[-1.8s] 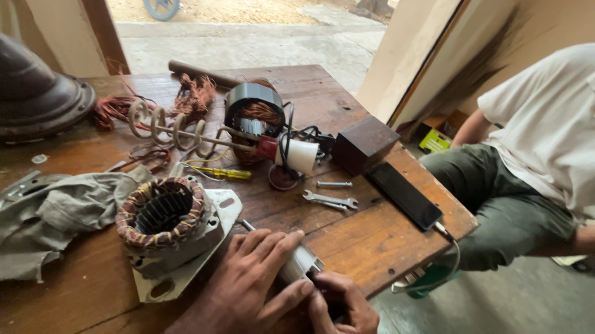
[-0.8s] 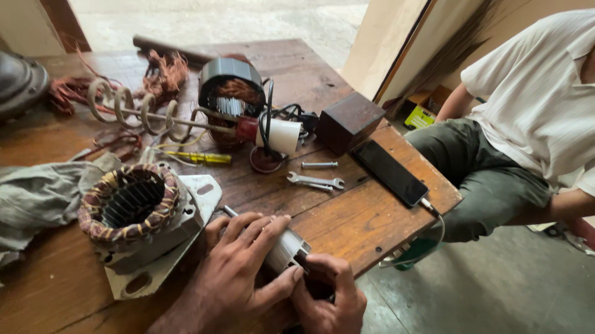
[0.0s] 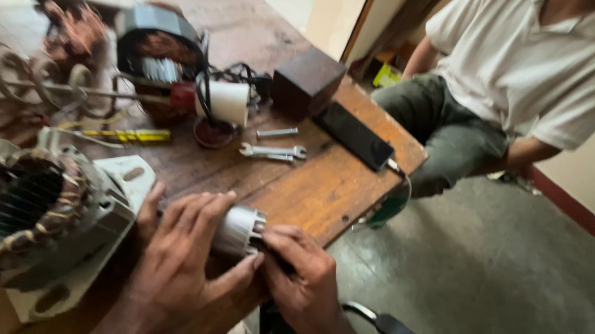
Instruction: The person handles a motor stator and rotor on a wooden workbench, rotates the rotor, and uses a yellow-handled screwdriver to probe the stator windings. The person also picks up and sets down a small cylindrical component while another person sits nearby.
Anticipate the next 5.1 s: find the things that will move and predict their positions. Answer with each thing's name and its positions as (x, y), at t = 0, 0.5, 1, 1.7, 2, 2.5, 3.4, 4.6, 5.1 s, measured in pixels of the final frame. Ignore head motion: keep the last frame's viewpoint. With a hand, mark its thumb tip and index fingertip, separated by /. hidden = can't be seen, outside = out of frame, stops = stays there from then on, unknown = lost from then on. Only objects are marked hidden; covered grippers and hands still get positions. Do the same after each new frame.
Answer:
silver cylindrical rotor with shaft: (234, 230) (221, 238) (221, 230) (230, 223) (228, 227) (231, 230) (230, 226) (237, 227) (226, 220)
left hand: (253, 262)/(227, 195) (238, 264)/(216, 199) (191, 213)/(181, 179) (240, 264)/(224, 185) (239, 262)/(220, 187) (240, 262)/(224, 192) (243, 251)/(221, 191) (251, 254)/(227, 190) (244, 256)/(219, 185)
right hand: (261, 253)/(262, 233) (242, 255)/(245, 236) (250, 247)/(256, 233) (249, 251)/(250, 233) (248, 246)/(254, 229) (248, 249)/(256, 241) (248, 244)/(261, 241) (250, 238)/(263, 239) (250, 236)/(254, 231)

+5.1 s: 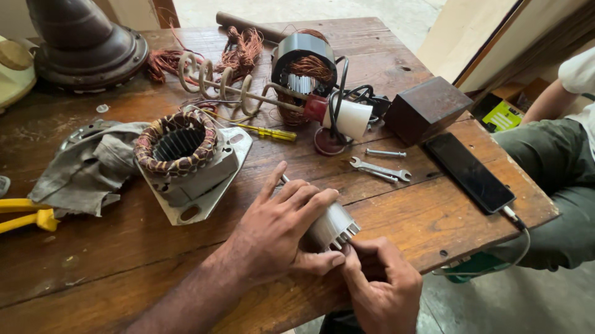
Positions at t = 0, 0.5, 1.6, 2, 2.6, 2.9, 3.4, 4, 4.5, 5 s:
silver cylindrical rotor with shaft: (329, 225) (328, 221) (302, 197) (306, 192) (318, 216) (309, 211) (295, 205) (236, 263) (16, 255) outside
left hand: (341, 262)/(330, 192) (339, 262)/(324, 189) (320, 222)/(297, 166) (325, 218)/(291, 162) (328, 215)/(308, 214) (324, 216)/(308, 193) (330, 224)/(316, 175) (303, 271)/(278, 235) (75, 269)/(34, 220) (181, 126)/(156, 103)
right hand: (346, 245)/(351, 242) (345, 246)/(352, 239) (324, 218)/(328, 211) (354, 206)/(352, 199) (360, 199)/(357, 195) (364, 196)/(360, 189) (363, 199)/(358, 191) (334, 204)/(332, 198) (310, 215)/(309, 212) (318, 210)/(317, 202)

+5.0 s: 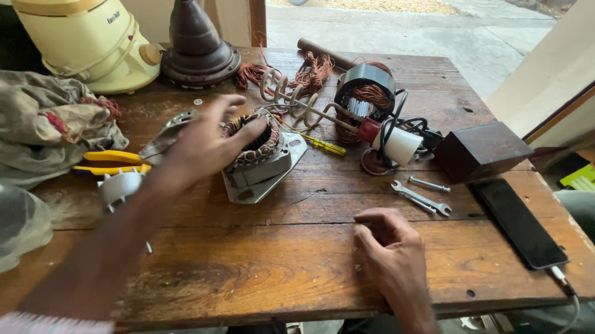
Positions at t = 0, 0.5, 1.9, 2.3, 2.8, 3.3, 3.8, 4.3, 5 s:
wound stator on pale mounting plate: (255, 151) (277, 187) (282, 199) (284, 196) (287, 199) (286, 199) (286, 199) (287, 198) (293, 198)
yellow-handled screwdriver: (325, 146) (325, 146) (367, 123) (384, 102) (331, 168) (318, 176) (313, 177) (305, 196) (311, 207)
left hand: (258, 129)/(241, 108) (287, 134)/(289, 160) (277, 143)/(288, 155) (275, 146)/(287, 153) (283, 151)/(290, 158) (281, 149)/(291, 164) (280, 148)/(292, 166) (263, 145)/(284, 167) (281, 158)/(279, 147)
right hand: (357, 227)/(357, 219) (352, 187)/(351, 166) (394, 121)/(415, 97) (427, 108)/(425, 105) (366, 146)/(350, 155) (353, 155)/(338, 164) (351, 160)/(339, 168) (310, 215)/(324, 186) (302, 205)/(302, 194)

